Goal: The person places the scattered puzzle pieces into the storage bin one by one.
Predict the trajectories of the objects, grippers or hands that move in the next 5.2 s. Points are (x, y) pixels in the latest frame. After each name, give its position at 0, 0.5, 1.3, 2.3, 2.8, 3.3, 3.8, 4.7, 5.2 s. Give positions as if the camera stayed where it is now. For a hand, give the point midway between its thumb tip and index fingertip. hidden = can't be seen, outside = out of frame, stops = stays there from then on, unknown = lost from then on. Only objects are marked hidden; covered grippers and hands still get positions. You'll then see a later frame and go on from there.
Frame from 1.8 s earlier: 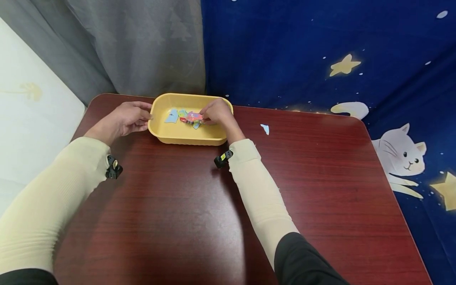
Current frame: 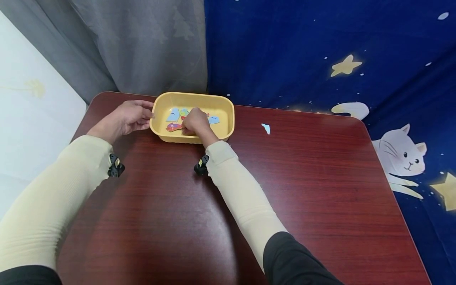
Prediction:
right hand: (180, 127) (179, 127) (188, 113) (221, 105) (232, 107) (248, 110) (257, 118) (263, 125) (261, 129)

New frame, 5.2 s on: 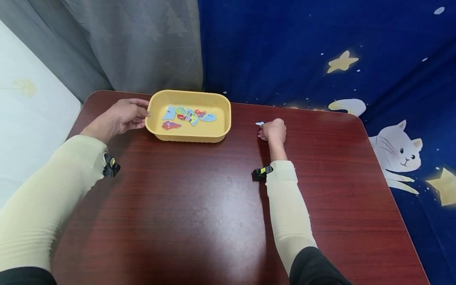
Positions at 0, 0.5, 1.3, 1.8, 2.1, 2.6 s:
light blue triangular puzzle piece: (260, 124) (259, 124) (261, 119) (256, 105) (248, 100) (229, 97)
right hand: (258, 127) (259, 127) (258, 116) (254, 103) (246, 98) (227, 95)

